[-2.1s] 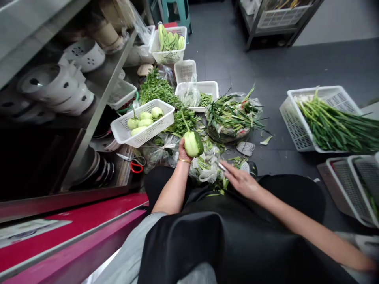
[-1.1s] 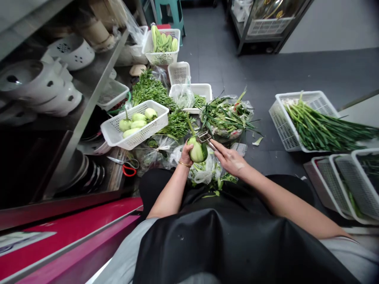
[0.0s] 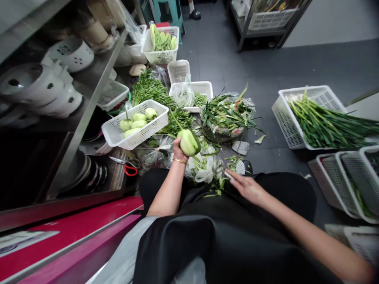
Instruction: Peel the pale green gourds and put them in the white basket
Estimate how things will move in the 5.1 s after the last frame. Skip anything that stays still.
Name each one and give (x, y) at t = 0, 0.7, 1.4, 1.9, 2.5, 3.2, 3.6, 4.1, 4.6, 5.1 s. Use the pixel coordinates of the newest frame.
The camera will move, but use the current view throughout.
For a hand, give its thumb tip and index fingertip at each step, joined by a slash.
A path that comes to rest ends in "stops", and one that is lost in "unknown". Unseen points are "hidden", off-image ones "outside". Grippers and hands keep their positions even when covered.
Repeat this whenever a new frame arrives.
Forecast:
green gourd with long stem: (189, 143) (191, 141) (184, 138) (186, 141) (188, 143) (188, 144) (181, 136) (187, 141) stops
metal vegetable peeler: (224, 171) (201, 140) (217, 159) (216, 174) (219, 173) (206, 148) (211, 157) (206, 147) (220, 165) (220, 159)
left hand: (181, 137)/(187, 133) (181, 136)/(188, 132) (172, 134)/(186, 131) (174, 135)/(186, 131) (177, 138)/(189, 133) (176, 136)/(187, 134) (173, 133)/(178, 130) (179, 138)/(187, 133) (180, 137)/(183, 131) (183, 138)/(183, 131)
right hand: (228, 173)/(221, 164) (215, 160)/(210, 147) (225, 171)/(219, 160) (225, 180)/(217, 169) (227, 179)/(219, 168) (219, 162)/(213, 150) (217, 173)/(211, 161) (217, 160)/(210, 148) (226, 174)/(218, 165) (226, 170)/(219, 159)

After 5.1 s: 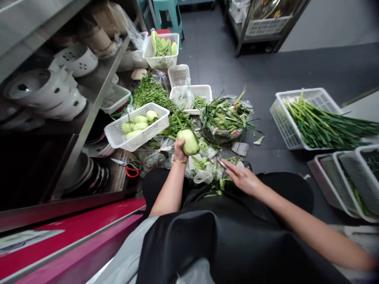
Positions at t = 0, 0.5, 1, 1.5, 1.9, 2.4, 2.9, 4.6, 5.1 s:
green gourd with long stem: (188, 142) (185, 141) (206, 158) (207, 165) (201, 152) (199, 142) (196, 132) (187, 127) (183, 128)
metal vegetable peeler: (219, 161) (216, 156) (218, 148) (226, 162) (214, 139) (217, 126) (213, 137) (197, 123) (196, 133)
left hand: (183, 141)/(183, 134) (176, 139)/(185, 133) (198, 151)/(204, 146) (204, 162)/(207, 151) (195, 151)/(197, 138) (191, 135)/(199, 134) (194, 129)/(192, 122) (181, 122)/(183, 118) (173, 123)/(179, 118)
right hand: (225, 171)/(218, 161) (223, 168)/(216, 158) (230, 159)/(224, 149) (234, 169)/(227, 155) (230, 157)/(221, 143) (225, 135)/(218, 128) (223, 145)/(213, 137) (210, 142)/(203, 129) (206, 150)/(199, 136)

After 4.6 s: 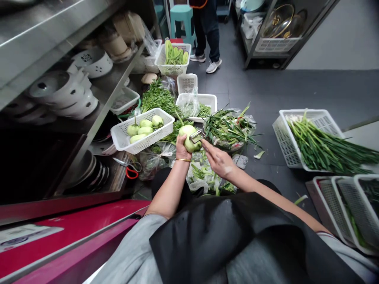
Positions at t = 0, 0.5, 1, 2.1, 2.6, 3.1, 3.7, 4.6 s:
green gourd with long stem: (190, 138) (186, 139) (188, 137) (188, 137) (185, 136) (183, 136) (189, 136) (195, 145)
metal vegetable peeler: (200, 137) (199, 146) (211, 144) (212, 145) (211, 150) (209, 155) (214, 144) (228, 174)
left hand: (185, 134)/(187, 128) (177, 133)/(184, 128) (176, 132)/(191, 130) (185, 135)/(184, 129) (179, 133)/(180, 129) (176, 132)/(181, 128) (185, 136)/(185, 127) (192, 143)/(194, 132)
right hand: (211, 157)/(205, 143) (206, 164)/(201, 149) (217, 153)/(213, 139) (219, 162)/(212, 149) unknown

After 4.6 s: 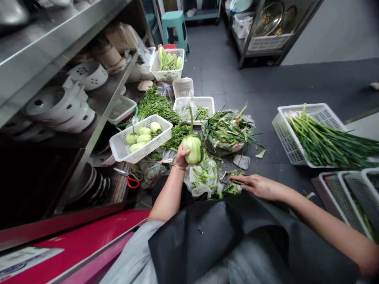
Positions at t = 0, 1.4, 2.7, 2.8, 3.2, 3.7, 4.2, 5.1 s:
green gourd with long stem: (193, 151) (185, 141) (190, 145) (186, 143) (191, 146) (188, 143) stops
metal vegetable peeler: (229, 178) hidden (194, 133) (199, 148) (195, 130) (204, 138) (212, 146) (209, 172)
left hand: (190, 150)/(191, 137) (180, 139)/(181, 132) (184, 140)/(186, 132) (182, 139)/(183, 132) (185, 142)/(186, 134) (181, 140)/(183, 133) (182, 142)/(188, 134) (183, 140)/(187, 134)

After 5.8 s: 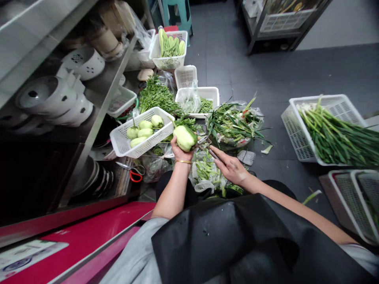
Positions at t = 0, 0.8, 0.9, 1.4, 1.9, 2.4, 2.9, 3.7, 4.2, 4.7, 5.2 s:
green gourd with long stem: (185, 138) (193, 138) (193, 137) (191, 137) (190, 136) (193, 139) (214, 155) (217, 153) (202, 142) (194, 138) (187, 134)
metal vegetable peeler: (206, 146) (217, 164) (216, 145) (214, 145) (218, 156) (216, 165) (227, 146) (248, 169) (218, 152) (215, 166) (224, 158)
left hand: (175, 134)/(184, 128) (188, 136)/(191, 130) (188, 136)/(190, 130) (185, 136)/(187, 128) (182, 136)/(186, 128) (189, 140)/(192, 129) (206, 152)/(212, 142) (213, 151)/(219, 142) (199, 138)/(201, 132) (188, 134)/(191, 130) (177, 134)/(190, 127)
right hand: (219, 162)/(212, 148) (225, 174)/(216, 159) (224, 162)/(215, 146) (225, 162)/(215, 148) (228, 170)/(219, 159) (227, 172)/(216, 158) (239, 160)/(226, 146) (265, 174)/(249, 163) (229, 168)/(221, 155) (222, 174)/(215, 161) (231, 170)/(224, 158)

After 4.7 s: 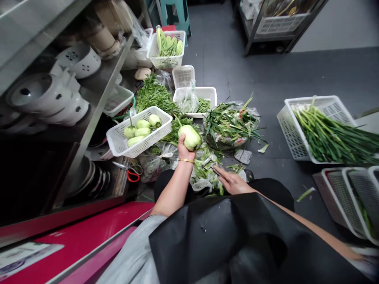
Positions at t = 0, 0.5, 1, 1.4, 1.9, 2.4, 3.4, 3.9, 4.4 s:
green gourd with long stem: (190, 137) (183, 133) (198, 139) (199, 141) (197, 138) (195, 139) (200, 143) (203, 141) (199, 140)
metal vegetable peeler: (211, 165) (220, 156) (208, 133) (216, 131) (214, 129) (216, 134) (213, 147) (216, 151) (223, 155)
left hand: (184, 133)/(187, 129) (174, 133)/(187, 126) (193, 136)/(199, 130) (197, 140)/(195, 130) (188, 135)/(196, 128) (187, 136)/(198, 130) (191, 140)/(198, 130) (202, 144)/(195, 128) (202, 142)/(193, 128)
right hand: (218, 172)/(211, 159) (226, 168)/(220, 156) (218, 148)/(211, 134) (227, 151)/(220, 137) (225, 144)/(217, 130) (226, 150)/(218, 137) (226, 159)/(217, 145) (230, 158)/(220, 145) (229, 161)/(222, 147)

